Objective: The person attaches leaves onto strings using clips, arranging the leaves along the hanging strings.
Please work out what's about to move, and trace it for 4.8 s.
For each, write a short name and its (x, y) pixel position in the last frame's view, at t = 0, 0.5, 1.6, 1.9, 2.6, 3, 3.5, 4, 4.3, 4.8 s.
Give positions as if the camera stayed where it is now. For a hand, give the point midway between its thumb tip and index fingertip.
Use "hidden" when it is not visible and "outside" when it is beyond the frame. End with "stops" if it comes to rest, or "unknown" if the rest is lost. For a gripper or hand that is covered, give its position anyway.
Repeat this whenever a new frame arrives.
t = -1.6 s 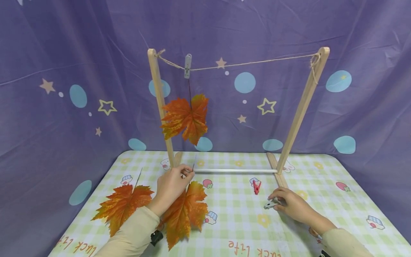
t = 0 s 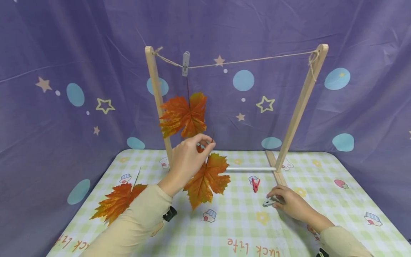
orange maple leaf: (207, 178) (213, 165) (216, 144) (217, 140) (216, 135) (218, 134) (218, 132) (219, 130) (217, 128) (216, 126)
pale grey clothespin: (270, 202) (269, 202) (268, 199) (267, 197) (263, 186) (261, 179) (256, 162) (250, 148) (247, 139) (242, 125)
left hand: (210, 144) (214, 132) (215, 109) (215, 106) (213, 101) (214, 100) (214, 99) (215, 96) (214, 94) (211, 91)
right hand: (264, 201) (264, 201) (264, 199) (264, 197) (260, 186) (258, 179) (254, 163) (247, 148) (245, 139) (241, 125)

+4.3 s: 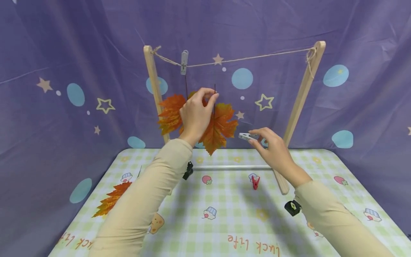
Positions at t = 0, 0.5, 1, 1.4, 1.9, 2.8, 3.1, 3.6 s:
pale grey clothespin: (246, 136) (241, 123) (234, 110) (231, 98) (226, 85) (219, 67) (218, 64) (214, 63)
right hand: (244, 137) (240, 123) (234, 109) (230, 98) (225, 84) (220, 68) (218, 64) (214, 61)

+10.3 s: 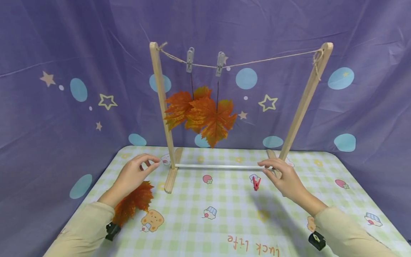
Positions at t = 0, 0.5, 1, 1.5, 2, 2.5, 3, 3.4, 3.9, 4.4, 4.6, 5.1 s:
left hand: (155, 163) (145, 165) (141, 166) (137, 166) (135, 171) (135, 174) (135, 175) (135, 176) (135, 176) (134, 176) (134, 176) (135, 172)
right hand: (256, 168) (258, 174) (255, 177) (254, 176) (251, 176) (252, 178) (253, 180) stops

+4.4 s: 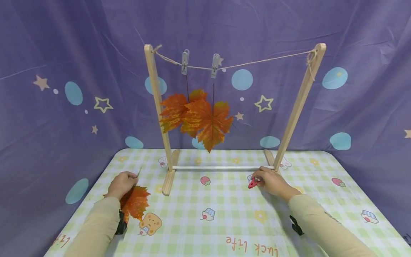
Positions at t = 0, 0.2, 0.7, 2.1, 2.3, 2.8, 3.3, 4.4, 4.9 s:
orange maple leaf: (132, 203) (130, 202) (130, 202) (135, 201) (136, 201) (138, 200) (147, 199) (182, 193) (198, 189)
left hand: (131, 179) (131, 179) (132, 175) (141, 164) (144, 164) (147, 164) (158, 164) (187, 161) (198, 156)

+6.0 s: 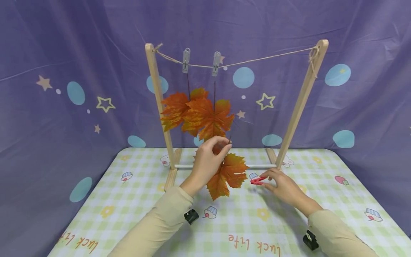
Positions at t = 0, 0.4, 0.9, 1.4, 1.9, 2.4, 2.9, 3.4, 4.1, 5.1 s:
orange maple leaf: (225, 173) (233, 168) (240, 163) (245, 157) (248, 149) (251, 139) (252, 131) (250, 126) (252, 126) (248, 127)
red clothespin: (258, 181) (258, 182) (259, 184) (259, 184) (261, 185) (261, 185) (262, 186) (267, 183) (272, 166) (278, 143)
left hand: (227, 145) (235, 141) (242, 134) (247, 126) (252, 118) (254, 106) (254, 99) (251, 94) stops
right hand: (256, 181) (256, 182) (257, 183) (258, 184) (259, 185) (259, 184) (261, 185) (265, 181) (271, 167) (278, 145)

